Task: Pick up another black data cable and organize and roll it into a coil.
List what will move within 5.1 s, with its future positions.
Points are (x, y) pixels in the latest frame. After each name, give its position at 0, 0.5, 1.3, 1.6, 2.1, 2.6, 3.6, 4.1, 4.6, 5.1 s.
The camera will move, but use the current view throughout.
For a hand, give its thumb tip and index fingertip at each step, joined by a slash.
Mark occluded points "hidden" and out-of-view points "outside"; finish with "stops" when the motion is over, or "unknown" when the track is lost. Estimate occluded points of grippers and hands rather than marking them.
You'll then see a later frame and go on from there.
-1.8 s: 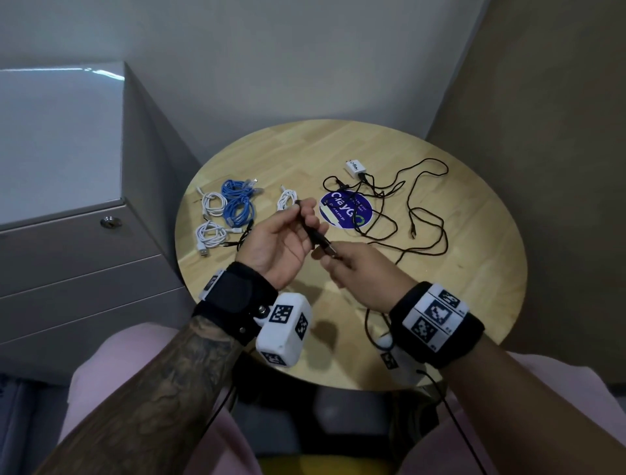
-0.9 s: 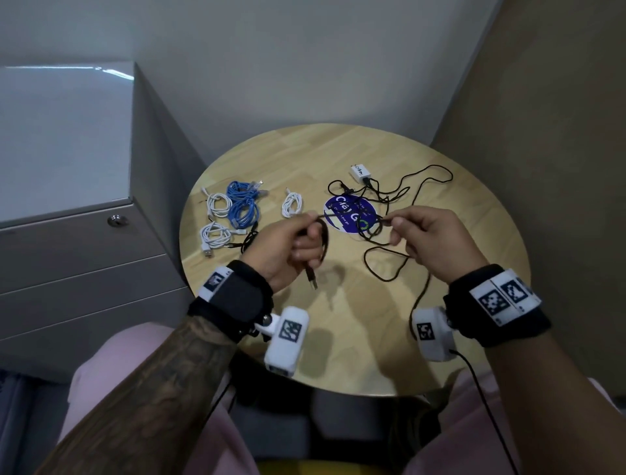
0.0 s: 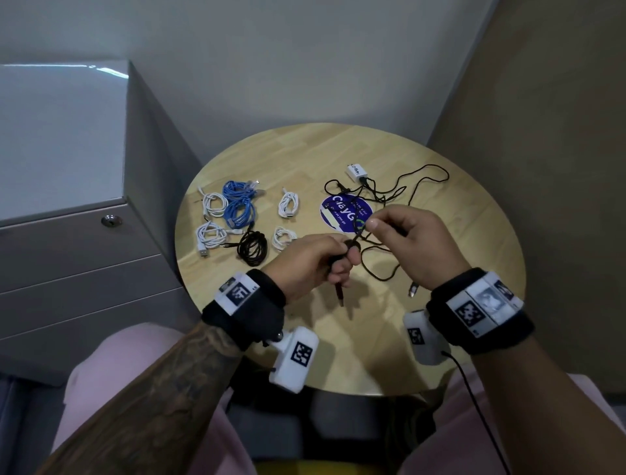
short black USB cable: (346, 255) (290, 227) (331, 250) (335, 253) (335, 248) (329, 235) (337, 229) (336, 229) (339, 234) (346, 237)
left hand: (343, 246)/(357, 259) (282, 205)/(295, 205) (324, 220)/(327, 246) (332, 222)/(326, 247) (336, 221)/(335, 228) (323, 219)/(328, 226) (327, 213)/(334, 217) (336, 217)/(335, 209) (339, 221)/(334, 218) (333, 232)/(345, 232)
right hand: (371, 221)/(368, 230) (324, 273)/(334, 283) (341, 250)/(354, 256) (341, 253)/(353, 257) (347, 248)/(358, 253) (362, 214)/(357, 216) (335, 215)/(341, 210) (342, 206)/(353, 219) (346, 207)/(340, 226) (373, 192)/(359, 207)

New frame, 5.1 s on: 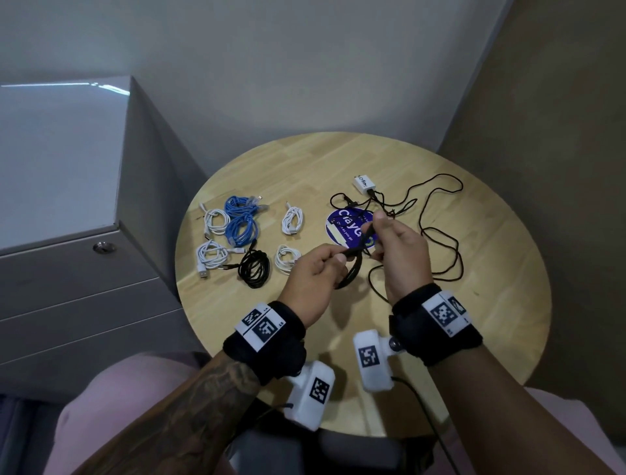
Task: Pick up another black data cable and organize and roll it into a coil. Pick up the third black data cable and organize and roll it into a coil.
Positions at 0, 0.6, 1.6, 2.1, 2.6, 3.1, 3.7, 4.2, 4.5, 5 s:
short black USB cable: (351, 262) (287, 194) (311, 232) stops
long black USB cable: (430, 223) (432, 226) (432, 233) (424, 238) (418, 228) (432, 220) (433, 227) (418, 217) (436, 229) (438, 236)
left hand: (338, 256)/(351, 255) (287, 187)/(284, 187) (399, 237)/(401, 232) (359, 210)/(361, 213) (344, 238)/(334, 221) (396, 305)/(402, 305) (367, 241)/(371, 245) (403, 291)/(395, 276) (372, 307)/(384, 305) (376, 290)/(374, 294)
right hand: (380, 213)/(365, 229) (369, 256)/(374, 260) (413, 228)/(415, 235) (452, 188)/(453, 195) (484, 174)/(482, 171) (498, 148)/(509, 141) (490, 170)/(500, 170) (423, 173)/(415, 183) (455, 181)/(448, 192) (458, 179)/(435, 215)

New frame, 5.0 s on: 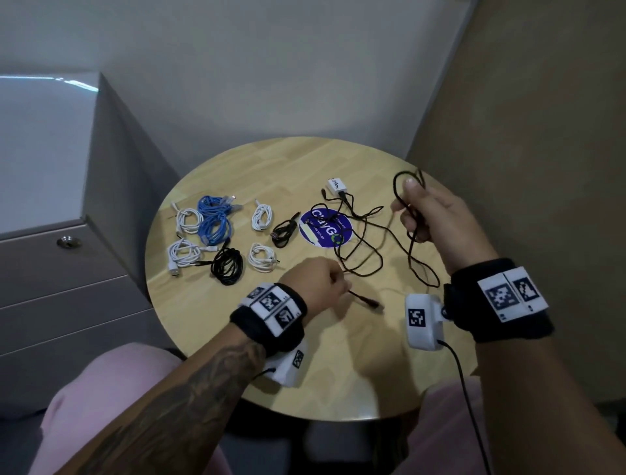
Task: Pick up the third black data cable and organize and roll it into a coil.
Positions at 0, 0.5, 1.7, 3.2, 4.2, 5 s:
long black USB cable: (399, 230) (364, 264) (339, 264) (326, 241) (300, 243) (323, 251)
left hand: (345, 283)/(343, 287) (290, 220)/(302, 210) (278, 210)/(289, 205) (296, 219)/(308, 220) (274, 204)/(287, 199) (317, 237)/(326, 245)
right hand: (413, 177)/(394, 209) (378, 211)/(410, 245) (308, 238)/(309, 248) (322, 236)/(320, 247) (306, 254)/(304, 266) (333, 222)/(332, 236)

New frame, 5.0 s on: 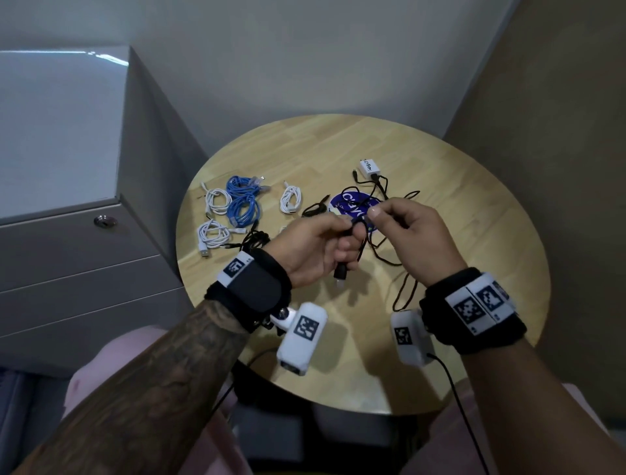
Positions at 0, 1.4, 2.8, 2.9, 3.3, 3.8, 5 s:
long black USB cable: (360, 240) (312, 218) (354, 244) (351, 240) (301, 202) (308, 211) (347, 240)
left hand: (354, 224)/(365, 233) (294, 193)/(310, 188) (366, 222)/(365, 247) (355, 212)/(355, 239) (280, 177)/(294, 171) (297, 185)/(309, 187) (343, 207)/(341, 233)
right hand: (371, 209)/(369, 223) (336, 272)/(345, 282) (371, 218)/(364, 216) (373, 216)/(364, 213) (342, 246)/(338, 255) (338, 252)/(355, 263) (352, 245)/(373, 249)

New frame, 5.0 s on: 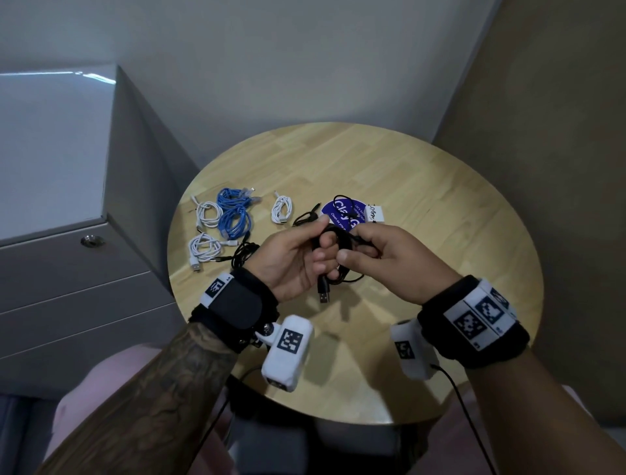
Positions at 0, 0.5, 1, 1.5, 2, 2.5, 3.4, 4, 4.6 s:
long black USB cable: (335, 250) (335, 248) (344, 232) (338, 256) (335, 257) (332, 254) (341, 247) (332, 243) (354, 258)
left hand: (329, 217)/(328, 243) (334, 215)/(331, 246) (336, 217)/(343, 213) (336, 236)/(341, 234) (334, 241)/(335, 237) (327, 233)/(323, 235) (323, 227)/(329, 230) (326, 225)/(329, 222) (344, 249)/(353, 240)
right hand: (340, 255)/(361, 259) (345, 255)/(352, 258) (351, 232)/(347, 235) (376, 209)/(371, 215) (353, 235)/(353, 229) (327, 262)/(326, 220) (341, 230)/(346, 225) (333, 233)/(335, 220) (376, 205)/(372, 217)

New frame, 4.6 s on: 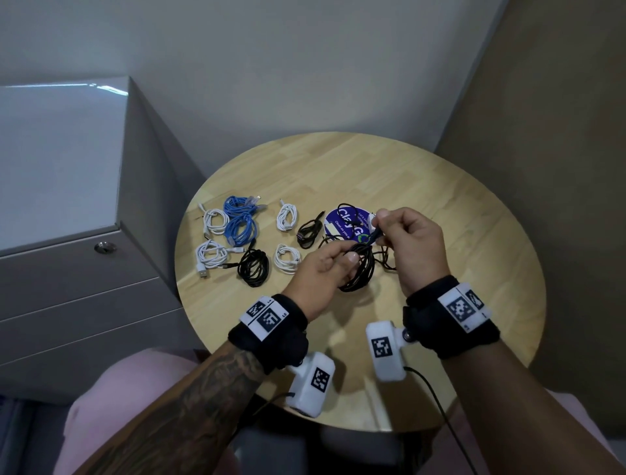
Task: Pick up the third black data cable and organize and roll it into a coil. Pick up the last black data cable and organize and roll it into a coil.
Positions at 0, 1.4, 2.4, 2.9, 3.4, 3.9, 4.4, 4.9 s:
long black USB cable: (358, 265) (307, 205) (313, 200) stops
black cable with white charger: (379, 250) (371, 251) (381, 268) (368, 252) (366, 243) (376, 249) (334, 272) (326, 252)
left hand: (349, 257)/(357, 248) (310, 187)/(304, 186) (355, 228)/(361, 243) (294, 204)/(299, 218) (294, 205)/(299, 215) (326, 219)/(328, 228) (330, 211)/(342, 210) (303, 196)/(313, 188)
right hand: (380, 214)/(376, 226) (378, 254)/(391, 250) (397, 240)/(367, 222) (403, 238)/(396, 232) (415, 236)/(419, 256) (388, 229)/(396, 234) (377, 227)/(380, 249) (344, 271)/(340, 288)

